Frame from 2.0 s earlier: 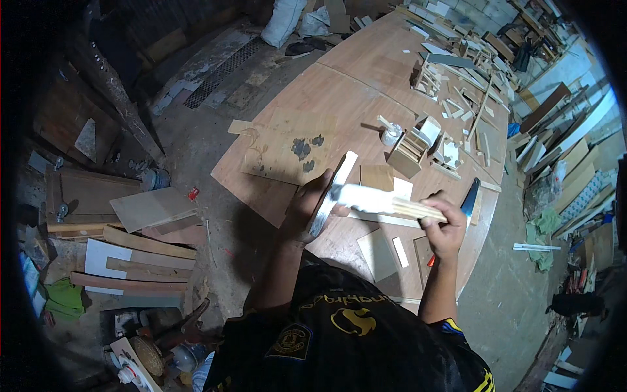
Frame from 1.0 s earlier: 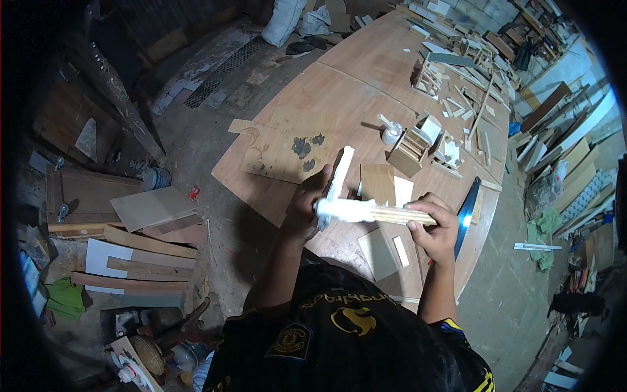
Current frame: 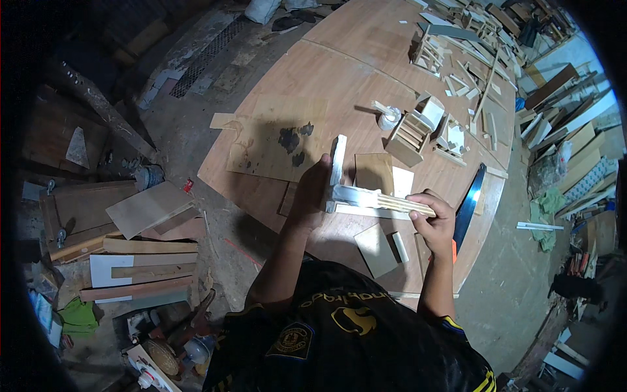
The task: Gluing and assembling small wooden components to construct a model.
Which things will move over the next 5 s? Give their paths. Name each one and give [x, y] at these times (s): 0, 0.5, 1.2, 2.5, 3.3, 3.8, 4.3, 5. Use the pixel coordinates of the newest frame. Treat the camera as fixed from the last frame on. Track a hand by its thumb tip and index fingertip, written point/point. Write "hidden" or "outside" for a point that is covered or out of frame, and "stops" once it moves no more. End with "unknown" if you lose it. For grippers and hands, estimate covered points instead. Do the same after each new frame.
glue-coated wooden spreader stick: [382, 202] [422, 171] [416, 189] [434, 210] [431, 212] [382, 239] [425, 215] [410, 216]
short plywood strip: [336, 172] [330, 182] [306, 202] [297, 203] [297, 203] [297, 203] hidden hidden
short plywood strip: [400, 247] [400, 247] [400, 247] [400, 247] [383, 219] [342, 234] [321, 226] [317, 236]
left hand: [325, 157]/[335, 171] [324, 169]/[332, 184] [303, 209]/[299, 203] [383, 245]/[392, 237] [375, 220]/[382, 224] [326, 221]/[339, 243] [327, 213]/[331, 195] [314, 223]/[325, 214]
right hand: [411, 212]/[411, 200] [443, 194]/[440, 181] [437, 213]/[434, 202] [450, 233]/[448, 223] [445, 242]/[446, 226] [407, 262]/[412, 239] [438, 249]/[445, 229] [427, 250]/[433, 226]

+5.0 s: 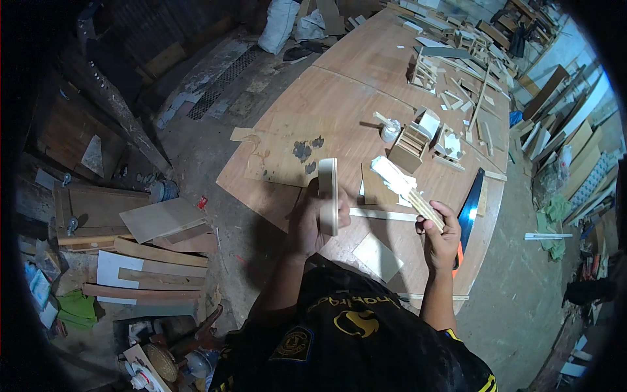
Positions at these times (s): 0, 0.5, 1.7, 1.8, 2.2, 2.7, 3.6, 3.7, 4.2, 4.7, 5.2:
glue-coated wooden spreader stick: [409, 193] [371, 220] [363, 211] [363, 205] [379, 211] [384, 215] [380, 225] [381, 224] [381, 219] stops
short plywood strip: [328, 196] [339, 189] [343, 189] [344, 189] [338, 188] [341, 185] [337, 182] [337, 181] [334, 179] [326, 177] [327, 178]
left hand: [326, 193]/[335, 185] [329, 189]/[344, 188] [329, 178]/[351, 188] [328, 178]/[350, 191] [326, 179]/[344, 195] [324, 173]/[347, 174] [324, 167]/[333, 194] [322, 167]/[329, 193] [328, 185]/[339, 177] [306, 170]/[329, 171] [307, 175]/[335, 171]
right hand: [427, 222]/[431, 202] [394, 239]/[398, 221] [396, 229]/[400, 219] [397, 225]/[400, 217] [407, 230]/[411, 211] [413, 228]/[413, 213] [411, 233]/[408, 218] [411, 232]/[408, 218] [412, 225]/[407, 214] stops

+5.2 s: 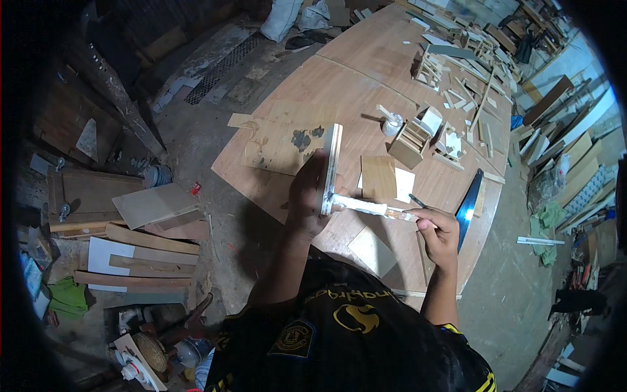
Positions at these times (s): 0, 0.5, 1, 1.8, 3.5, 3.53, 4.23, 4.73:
glue-coated wooden spreader stick: [380, 210] [379, 213] [382, 210] [376, 213] [369, 214] [368, 218] [378, 186] [379, 184]
short plywood strip: [331, 170] [328, 167] [328, 167] [333, 168] [319, 164] [319, 165] [327, 168] [331, 172]
left hand: [310, 165]/[338, 162] [305, 156]/[335, 158] [303, 159]/[325, 160] [311, 156]/[341, 160] [299, 152]/[326, 155] [299, 152]/[326, 155] [305, 153]/[335, 161] [314, 151]/[337, 169]
right hand: [418, 220]/[411, 213] [418, 221]/[412, 217] [417, 221]/[413, 213] [413, 222]/[406, 215] [409, 220]/[403, 214] [407, 220]/[402, 213] [411, 206]/[406, 200] [414, 202]/[409, 194]

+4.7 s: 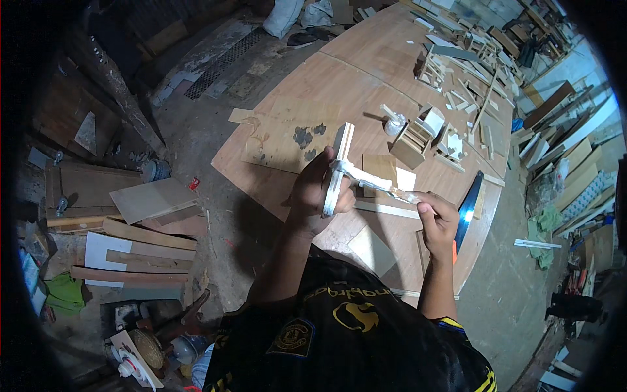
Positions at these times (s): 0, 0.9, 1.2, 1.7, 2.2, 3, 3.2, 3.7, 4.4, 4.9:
glue-coated wooden spreader stick: [384, 184] [390, 180] [379, 211] [391, 201] [408, 173] [391, 202] [406, 181] [402, 177] [419, 161] [401, 174]
short plywood strip: [337, 171] [341, 175] [343, 174] [340, 177] [341, 181] [340, 176] [342, 177] [349, 178] [347, 179] [348, 189]
left hand: [320, 149]/[344, 168] [327, 153]/[342, 180] [331, 160]/[346, 177] [330, 160]/[347, 182] [329, 162]/[351, 186] [334, 164]/[352, 187] [335, 164]/[349, 191] [350, 173]/[357, 203] [341, 169]/[349, 194] [348, 178]/[352, 183]
right hand: [419, 203]/[413, 195] [427, 196]/[414, 212] [425, 204]/[414, 221] [432, 198]/[421, 215] [446, 190]/[429, 206] [431, 199]/[420, 216] [440, 195]/[425, 210] [441, 192]/[430, 203] [455, 187]/[445, 192] [442, 186]/[435, 203]

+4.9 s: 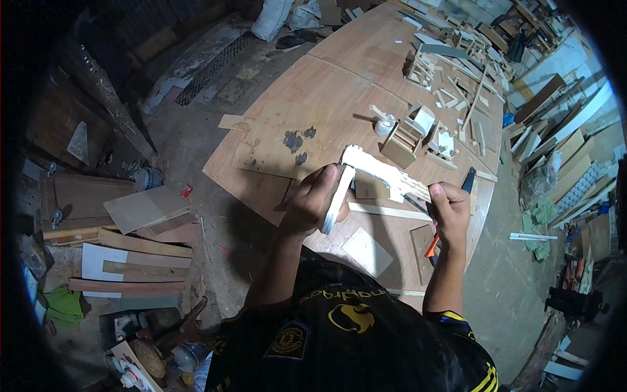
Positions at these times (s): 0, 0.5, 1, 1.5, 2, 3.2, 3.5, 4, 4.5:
glue-coated wooden spreader stick: [391, 175] [390, 180] [385, 199] [374, 203] [390, 175] [402, 122] [400, 119] [383, 123] [388, 116]
short plywood strip: [338, 192] [336, 191] [333, 189] [334, 188] [332, 184] [313, 143] [277, 156] [268, 164] [296, 171]
left hand: [338, 182]/[342, 186] [331, 191]/[333, 205] [325, 169]/[328, 195] [325, 171]/[332, 195] [324, 167]/[336, 186] [309, 143]/[314, 147] [272, 153]/[275, 161] [267, 160]/[270, 167] [295, 170]/[292, 176]
right hand: [433, 186]/[426, 203] [427, 188]/[420, 203] [420, 195]/[416, 207] [424, 194]/[418, 206] [429, 188]/[419, 200] [419, 140]/[423, 148] [414, 124]/[422, 129] [395, 123]/[402, 125] [380, 151]/[381, 151]

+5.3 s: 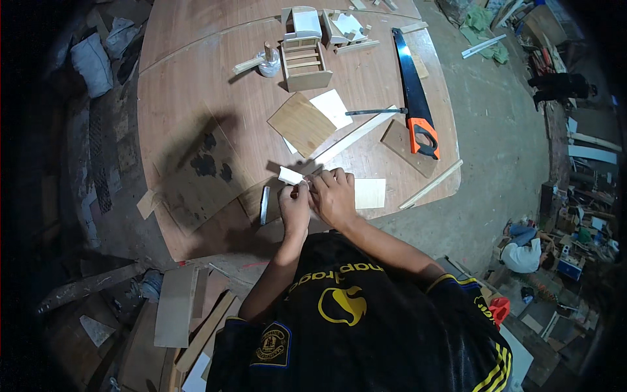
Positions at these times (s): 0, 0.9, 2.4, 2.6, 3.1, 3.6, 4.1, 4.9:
short plywood strip: [301, 180] [397, 141] [414, 121] [414, 125] [397, 203] [412, 199] [422, 226] [462, 148]
pale rectangular plywood panel: [366, 193] [360, 194] [231, 201] [348, 220] [390, 233] [418, 251] [448, 267] [427, 247]
left hand: [303, 182]/[306, 186] [353, 196]/[320, 189] [265, 205]/[255, 184] [329, 214]/[329, 204] [337, 230]/[339, 217] [349, 247]/[353, 227] [381, 259]/[383, 231] [344, 251]/[342, 224]
right hand: [310, 193]/[313, 180] [403, 149]/[405, 142] [419, 130]/[418, 124] [418, 136]/[416, 130] [416, 196]/[416, 187] [426, 204]/[424, 190] [439, 216]/[448, 213] [472, 162]/[460, 146]

